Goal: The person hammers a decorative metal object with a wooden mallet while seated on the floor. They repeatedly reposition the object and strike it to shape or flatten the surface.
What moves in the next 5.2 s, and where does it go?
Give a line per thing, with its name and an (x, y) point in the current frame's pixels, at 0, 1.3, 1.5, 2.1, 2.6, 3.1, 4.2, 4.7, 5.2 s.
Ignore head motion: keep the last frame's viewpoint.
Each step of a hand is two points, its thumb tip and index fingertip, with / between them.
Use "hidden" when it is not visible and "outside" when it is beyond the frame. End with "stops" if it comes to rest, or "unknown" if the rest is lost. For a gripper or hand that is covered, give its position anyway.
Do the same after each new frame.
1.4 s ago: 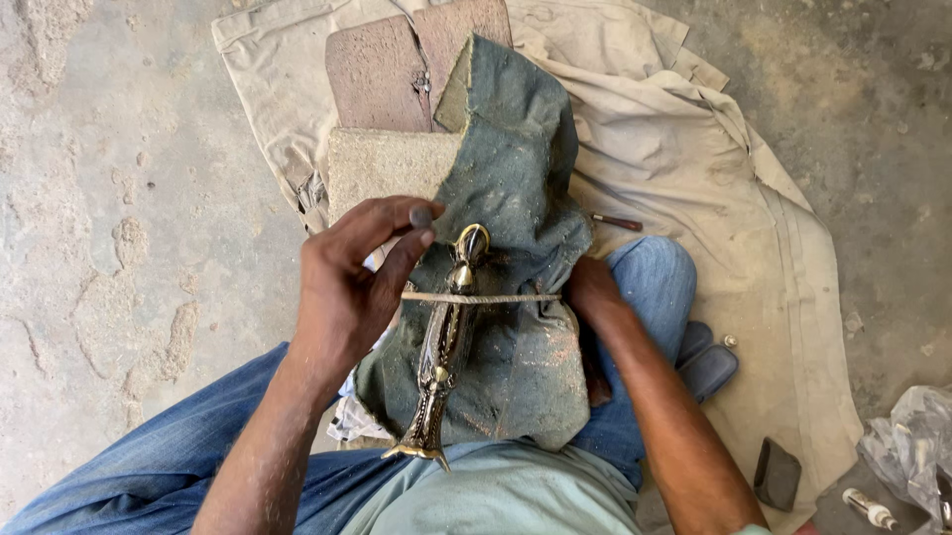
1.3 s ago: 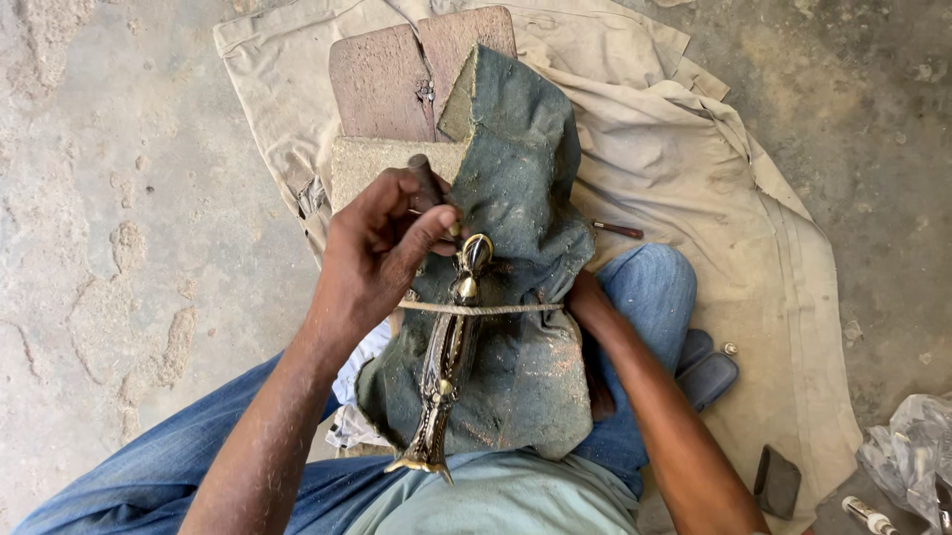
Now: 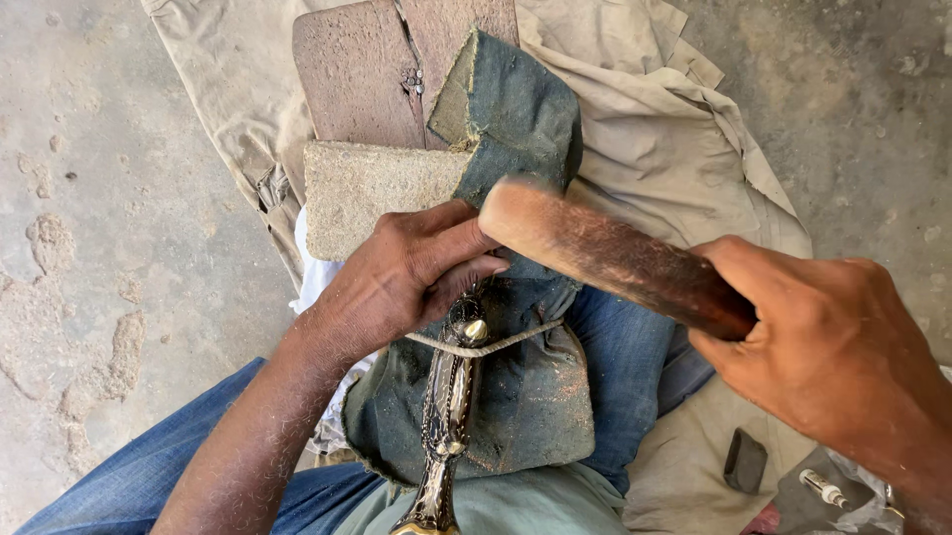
wooden mallet stick: (632, 265) (641, 280) (825, 231) (634, 255) (635, 274) (797, 203) (627, 272) (739, 254) (641, 247)
small steel chisel: hidden (499, 249) (501, 239) (481, 243) (483, 247) (498, 238) (499, 253) (507, 237) (511, 253)
engraved black and brass vase: (451, 392) (449, 391) (449, 391) (453, 386) (451, 386) (455, 384) (453, 393) (464, 384) (474, 381)
left hand: (495, 267)/(526, 217) (498, 271)/(518, 223) (501, 273)/(514, 223) (495, 272)/(494, 229) (494, 275)/(508, 227) (497, 270)/(508, 221) (498, 279)/(514, 228) (503, 277)/(510, 226) (508, 285)/(515, 238)
right hand: (683, 318)/(717, 279) (678, 324)/(710, 309) (696, 315)/(728, 308) (702, 319)/(736, 291) (683, 315)/(717, 292) (687, 305)/(724, 283) (668, 325)/(707, 304) (660, 323)/(688, 310) (661, 318)/(686, 299)

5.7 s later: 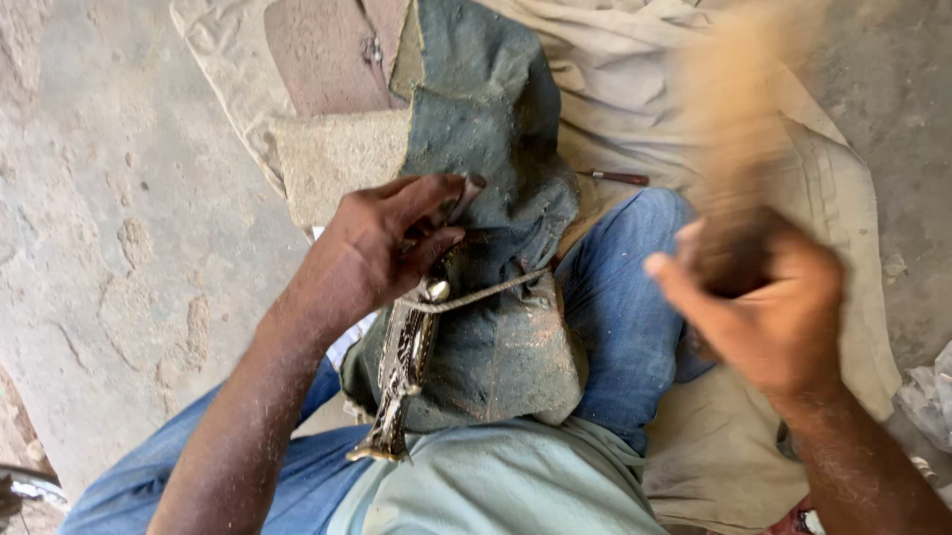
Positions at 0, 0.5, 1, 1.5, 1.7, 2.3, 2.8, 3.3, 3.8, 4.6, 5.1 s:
wooden mallet stick: (735, 186) (678, 307) (603, 384) (603, 384) (603, 384) (603, 384) (603, 384) hidden hidden (780, 253) (684, 190)
small steel chisel: (460, 201) (369, 196) (319, 238) hidden hidden hidden outside (393, 505) (369, 300) (474, 251) (466, 243)
engraved black and brass vase: (408, 342) (424, 343) (412, 326) (420, 317) (389, 325) (428, 325) (418, 357) (418, 362) (408, 375) (449, 384) (441, 380)
dark green cloth: (483, 223) (483, 223) (483, 223) (483, 223) (483, 223) (461, 186) (445, 226) (465, 208) stops
beige stone slab: (342, 158) (342, 158) (342, 158) (342, 158) (342, 158) (325, 130) (313, 174) (296, 187) stops
left hand: (463, 245)/(470, 193) (398, 232)/(382, 193) (372, 290)/(358, 251) (431, 295)/(405, 234) (414, 350)/(391, 282) (433, 443)/(444, 398) (442, 496)/(454, 467) (400, 477)/(420, 431) (380, 311)/(381, 281) (470, 277)/(481, 225) (464, 273)/(475, 212)
right hand: (649, 265)/(673, 253) (642, 342)/(670, 297) (502, 430)/(507, 410) (540, 172)/(538, 132) (473, 90)/(468, 46) (446, 91)/(475, 48) (499, 184)/(513, 134) (595, 314)/(591, 281) (615, 260)/(610, 234) (725, 322)/(756, 272) (695, 271)/(692, 233)

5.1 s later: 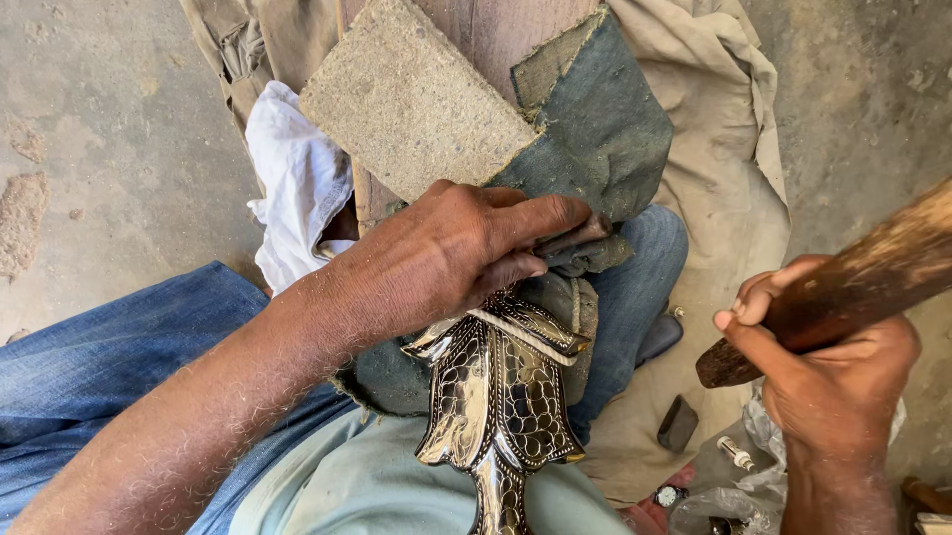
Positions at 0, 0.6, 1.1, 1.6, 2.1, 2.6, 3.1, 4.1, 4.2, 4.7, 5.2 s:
wooden mallet stick: (848, 282) (712, 268) (780, 247) (773, 245) (700, 278) (830, 245) (832, 295) (832, 312) (705, 285) (759, 331) (749, 274)
small steel chisel: (565, 239) (564, 243) (560, 245) (556, 245) (560, 246) (562, 248) (566, 244) (556, 249) (549, 253) (525, 272) (516, 228)
engraved black and brass vase: (498, 392) (497, 394) (493, 395) (493, 394) (495, 396) (499, 396) (497, 394) (494, 389) (492, 391) (471, 397) (488, 397)
left hand: (548, 273)/(595, 210) (544, 278)/(592, 218) (544, 274)/(592, 218) (537, 274)/(586, 219) (541, 274)/(589, 218) (542, 274)/(586, 222) (543, 270)/(589, 217) (536, 269)/(586, 225) (536, 269)/(587, 227) (495, 272)/(539, 239) (511, 271)/(516, 220)
right hand: (725, 312)/(748, 284) (717, 318)/(730, 283) (709, 310)/(727, 275) (705, 309)/(721, 272) (705, 311)/(722, 282) (714, 312)/(736, 271) (718, 319)/(740, 272) (709, 325)/(731, 289) (704, 326)/(723, 295) (661, 351)/(684, 328) (656, 349)/(682, 332)

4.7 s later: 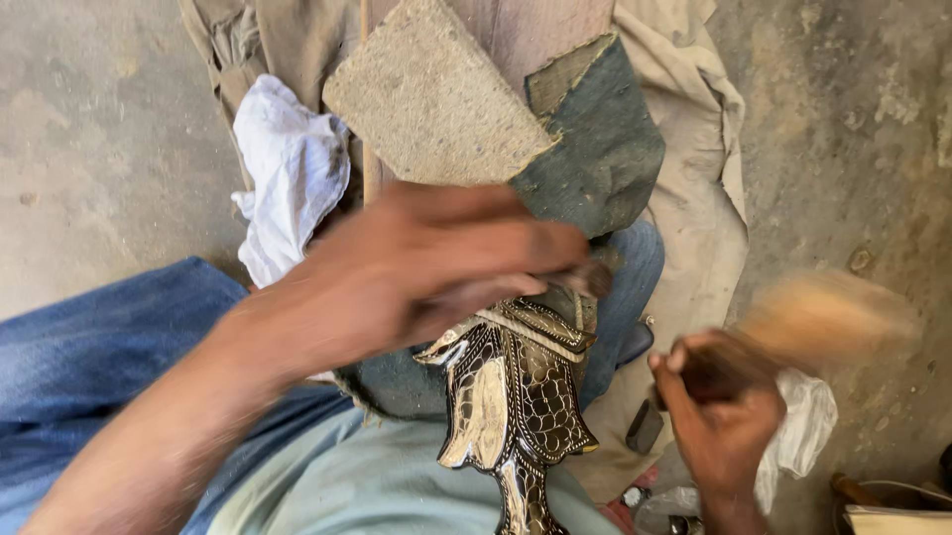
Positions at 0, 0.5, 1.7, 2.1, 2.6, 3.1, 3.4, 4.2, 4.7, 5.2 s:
wooden mallet stick: (766, 345) (745, 288) (654, 244) (634, 241) (682, 199) (629, 230) (662, 192) (714, 195) (653, 225) (649, 236)
small steel chisel: (573, 278) (549, 233) (570, 223) (564, 223) (566, 218) (563, 218) (564, 215) (571, 221) (565, 225) (576, 230)
engraved black and brass vase: (515, 398) (514, 398) (527, 371) (526, 371) (525, 368) (525, 367) (529, 370) (522, 382) stops
left hand: (543, 276)/(588, 247) (540, 275)/(550, 226) (554, 255)/(580, 206) (554, 254)/(578, 203) (554, 250)/(574, 201) (553, 249)/(571, 198) (554, 248)/(571, 197) (553, 257)/(573, 206) (554, 260)/(570, 204) (558, 268)/(580, 217)
right hand: (665, 359)/(689, 338) (657, 357)/(682, 342) (678, 279)/(692, 244) (659, 284)/(670, 251) (653, 275)/(665, 241) (657, 270)/(668, 240) (670, 263)/(680, 222) (695, 277)/(709, 235) (696, 277)/(710, 241) (694, 295)/(699, 246)

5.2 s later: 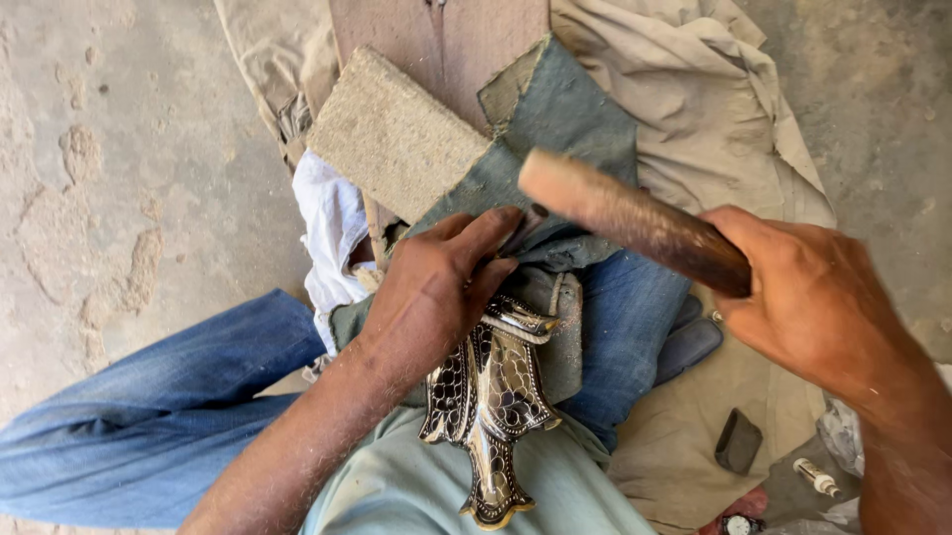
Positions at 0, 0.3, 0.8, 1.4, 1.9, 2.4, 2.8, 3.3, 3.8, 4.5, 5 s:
wooden mallet stick: (647, 227) (658, 207) (688, 208) (678, 247) (745, 244) (699, 274) (761, 259) (828, 282) (770, 304) (835, 314) (747, 245)
small steel chisel: (519, 230) (520, 234) (524, 240) (531, 245) (536, 249) (542, 252) (542, 251) (545, 252) (499, 237) (494, 248) (500, 249)
engraved black and brass vase: (486, 383) (489, 390) (488, 394) (491, 390) (490, 390) (491, 389) (491, 391) (491, 389) (464, 379) (469, 384) (469, 388)
left hand: (510, 270)/(520, 218) (514, 273)/(525, 217) (516, 279)/(532, 220) (517, 283)/(537, 224) (526, 287)/(551, 228) (524, 291)/(553, 231) (524, 288)/(555, 229) (526, 286)/(555, 231) (491, 284)/(506, 224) (486, 285)/(503, 224) (490, 285)/(514, 222)
right hand: (713, 284)/(709, 228) (711, 282)/(712, 233) (705, 301)/(716, 252) (706, 319)/(710, 275) (695, 317)/(709, 281) (711, 346)/(720, 303) (723, 327)/(733, 288) (726, 307)/(754, 269) (704, 346)/(725, 318) (705, 369)/(742, 312) (736, 355)/(780, 323)

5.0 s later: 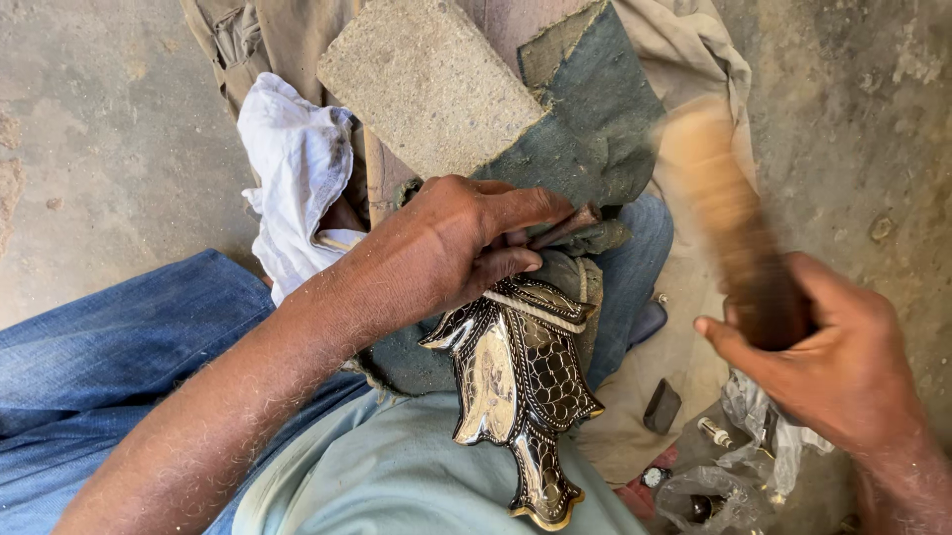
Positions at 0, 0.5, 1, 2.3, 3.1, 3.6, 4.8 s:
wooden mallet stick: (736, 241) (759, 243) (854, 293) (733, 270) (633, 342) (708, 325) (761, 266)
small steel chisel: (558, 230) (558, 228) (563, 236) (569, 239) (457, 298) (594, 239) (605, 240)
engraved black and brass vase: (524, 377) (522, 369) (522, 374) (521, 382) (534, 396) (552, 395) (551, 393)
left hand: (539, 267)/(581, 204) (545, 265)/(585, 199) (540, 274)/(577, 214) (550, 272)/(584, 222) (452, 378)/(495, 326) (572, 279)/(601, 227) (583, 267)/(626, 218)
right hand: (716, 336)/(756, 310) (695, 333)/(727, 304) (720, 334)/(748, 315) (713, 329)/(745, 295) (602, 361)/(618, 324) (627, 375)/(651, 347) (704, 320)/(731, 291)

